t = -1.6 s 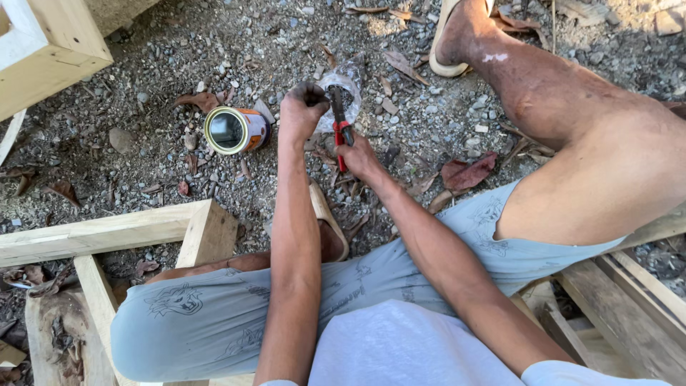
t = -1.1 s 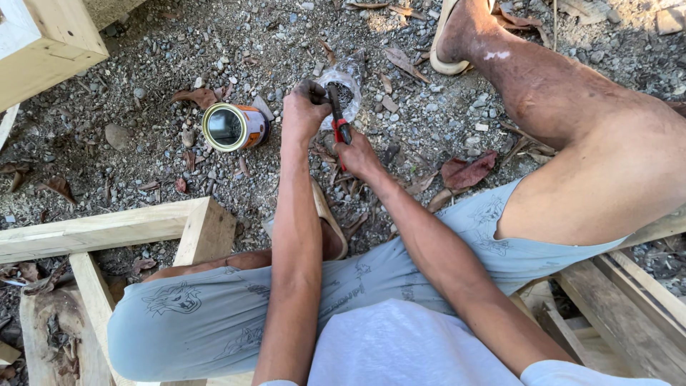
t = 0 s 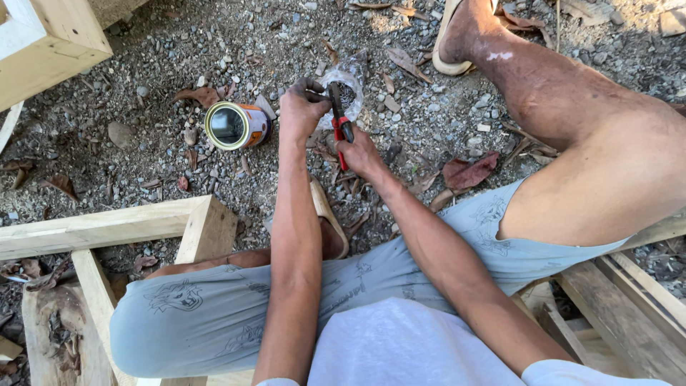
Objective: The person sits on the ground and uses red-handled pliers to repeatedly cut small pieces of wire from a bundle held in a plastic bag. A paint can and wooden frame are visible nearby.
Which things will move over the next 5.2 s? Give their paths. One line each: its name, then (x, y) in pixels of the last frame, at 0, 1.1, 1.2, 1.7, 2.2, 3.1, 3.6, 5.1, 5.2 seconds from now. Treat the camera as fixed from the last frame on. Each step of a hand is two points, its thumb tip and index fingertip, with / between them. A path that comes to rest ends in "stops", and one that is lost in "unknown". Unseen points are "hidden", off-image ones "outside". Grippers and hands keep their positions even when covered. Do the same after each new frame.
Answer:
red-handled pliers: (340, 120) (371, 111) (374, 111) (366, 109) (382, 109) (377, 112) (360, 119) (352, 118) (354, 117)
left hand: (326, 105)/(319, 93) (365, 92)/(364, 81) (367, 94)/(367, 87) (276, 86)/(270, 83) (263, 107)/(256, 108) (336, 111)/(335, 102) (330, 109)/(326, 105) (338, 98)/(340, 88) (339, 97)/(339, 86)
right hand: (340, 145)/(343, 140) (362, 129)/(359, 134) (364, 127)/(362, 135) (358, 124)/(357, 130) (367, 119)/(363, 127) (363, 121)/(362, 133) (350, 134)/(353, 144) (348, 140)/(346, 140) (350, 137)/(352, 134)

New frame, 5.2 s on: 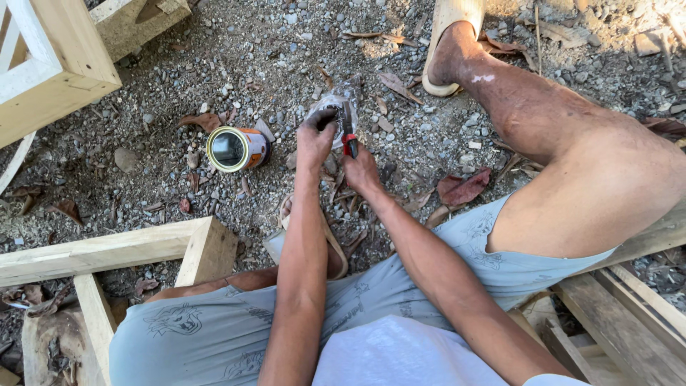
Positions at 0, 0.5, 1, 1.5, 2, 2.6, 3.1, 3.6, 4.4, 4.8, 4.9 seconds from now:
red-handled pliers: (348, 137) (342, 137) (347, 140) (349, 139) (378, 128) (379, 132) (388, 134) (389, 125) (337, 133) (334, 139) (334, 141)
left hand: (333, 119)/(334, 109) (328, 126)/(329, 121) (335, 126)/(336, 121) (336, 123)/(335, 119) (229, 151)/(220, 151) (332, 125)/(320, 119) (347, 119)/(346, 117) (369, 108)/(371, 106) (326, 122)/(322, 112) (321, 127)/(314, 119) (320, 129)/(313, 122)
right hand: (345, 156)/(347, 154) (346, 161)/(346, 156) (345, 158)/(350, 157) (343, 153)/(342, 162) (365, 137)/(362, 146) (364, 143)/(367, 142) (377, 145)/(379, 140) (379, 138)/(380, 133) (336, 154)/(339, 155) (335, 161)/(341, 157) (335, 161)/(342, 156)

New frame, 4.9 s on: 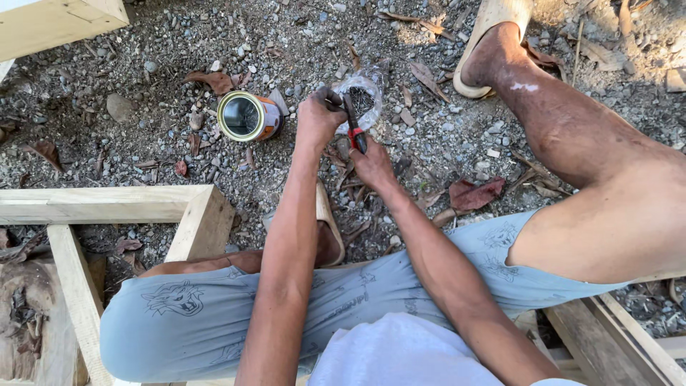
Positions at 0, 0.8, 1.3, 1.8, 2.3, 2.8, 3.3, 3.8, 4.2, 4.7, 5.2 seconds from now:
red-handled pliers: (354, 129) (351, 136) (365, 131) (375, 121) (396, 121) (393, 126) (383, 129) (373, 130) (371, 131) (363, 130) (363, 128)
left hand: (343, 115)/(336, 105) (345, 120)/(339, 110) (358, 115)/(361, 108) (304, 95)/(305, 91) (256, 115)/(247, 108) (354, 124)/(345, 110) (347, 120)/(345, 116) (342, 117)/(342, 108) (344, 114)/(343, 109) (354, 102)/(351, 96) (357, 105)/(355, 99)
right hand: (352, 150)/(359, 146) (346, 154)/(348, 163) (357, 145)/(357, 150) (365, 134)/(362, 143) (382, 128)/(375, 135) (379, 133)/(372, 143) (370, 136)/(367, 146) (361, 142)/(362, 150) (360, 144)/(362, 149) (352, 147)/(352, 153) (352, 146)/(353, 150)

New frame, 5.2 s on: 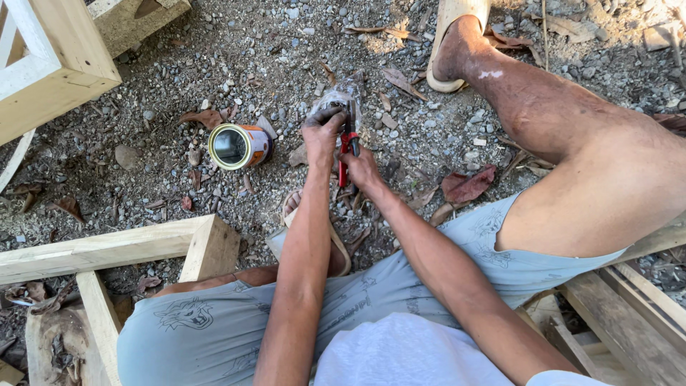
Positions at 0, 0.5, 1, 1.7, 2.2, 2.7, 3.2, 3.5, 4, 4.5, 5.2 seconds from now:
red-handled pliers: (349, 135) (349, 135) (353, 136) (389, 125) (381, 127) (367, 136) (362, 139) (360, 142) (352, 143) (348, 144) (346, 145)
left hand: (341, 115)/(339, 109) (340, 117)/(339, 112) (346, 118)/(346, 112) (221, 143)/(216, 137) (311, 124)/(307, 119) (334, 133)/(333, 129) (333, 131)/(331, 126) (332, 126)/(331, 121) (337, 131)/(338, 123) (334, 135)/(336, 126) (329, 134)/(333, 128)
right hand: (341, 154)/(343, 158) (344, 157)/(345, 155) (346, 150)/(343, 160) (378, 130)/(370, 138) (369, 134)/(362, 141) (357, 150)/(355, 160) (353, 154)/(355, 161) (351, 155)/(354, 161) (346, 163)/(348, 167) (348, 166)/(351, 164) (344, 164)/(351, 159)

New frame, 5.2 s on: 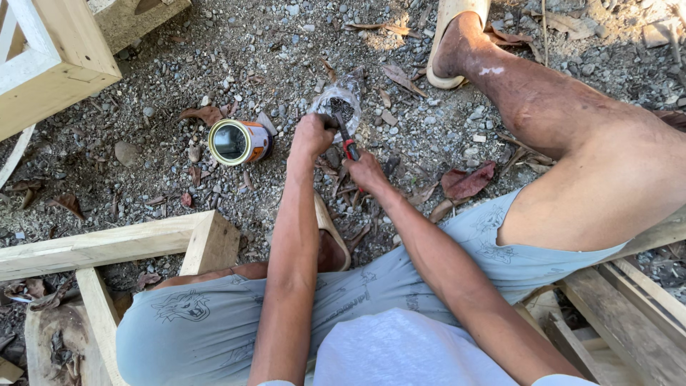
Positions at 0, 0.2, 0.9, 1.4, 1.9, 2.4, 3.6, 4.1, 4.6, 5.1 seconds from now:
red-handled pliers: (347, 142) (350, 142) (390, 119) (384, 127) (374, 130) (372, 131) (343, 142) (351, 142) (389, 122) (378, 126)
left hand: (331, 131)/(335, 125) (335, 129)/(335, 124) (238, 139)/(228, 141) (336, 125)/(337, 122) (333, 128)/(334, 123) (338, 125)/(336, 123) (331, 130)/(329, 124) (340, 126)/(339, 122) (258, 109)/(255, 104) (282, 117)/(277, 113)
right hand: (345, 161)/(352, 156) (349, 157)/(354, 159) (376, 126)/(372, 133) (370, 134)/(369, 141) (362, 140)/(363, 147) (360, 141)/(362, 146) (346, 161)/(347, 163) (346, 154)/(350, 161) (376, 129)/(369, 138) (365, 136)/(359, 138)

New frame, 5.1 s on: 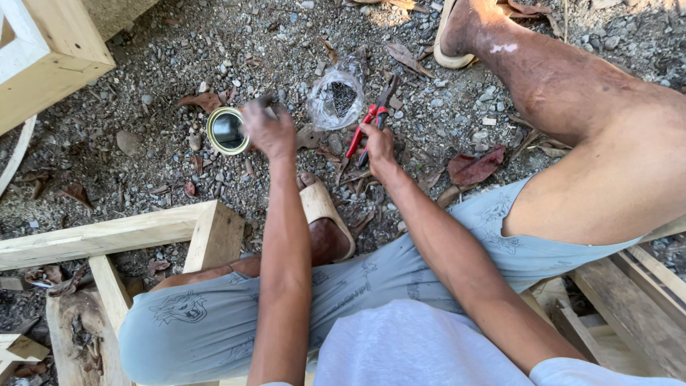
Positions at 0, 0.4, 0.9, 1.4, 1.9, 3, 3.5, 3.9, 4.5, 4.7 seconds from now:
red-handled pliers: (377, 113) (385, 112) (373, 113) (349, 119) (348, 120) (391, 107) (382, 109) (383, 109) (375, 113) (368, 111)
left hand: (276, 105)/(271, 101) (339, 113)/(337, 107) (335, 106)/(331, 102) (332, 92)/(331, 88) (340, 102)/(337, 99) (270, 86)/(267, 79) (261, 114)/(248, 107) (336, 106)/(330, 105) (336, 107)/(329, 104) (331, 104)/(330, 97)
right hand: (363, 123)/(357, 125) (372, 125)/(372, 127) (361, 130)/(357, 134) (341, 139)/(343, 141) (344, 142)/(343, 141) (380, 111)/(372, 127) (370, 116)/(364, 125) (369, 121)/(365, 131) (362, 124)/(358, 131) (358, 128)/(358, 136)

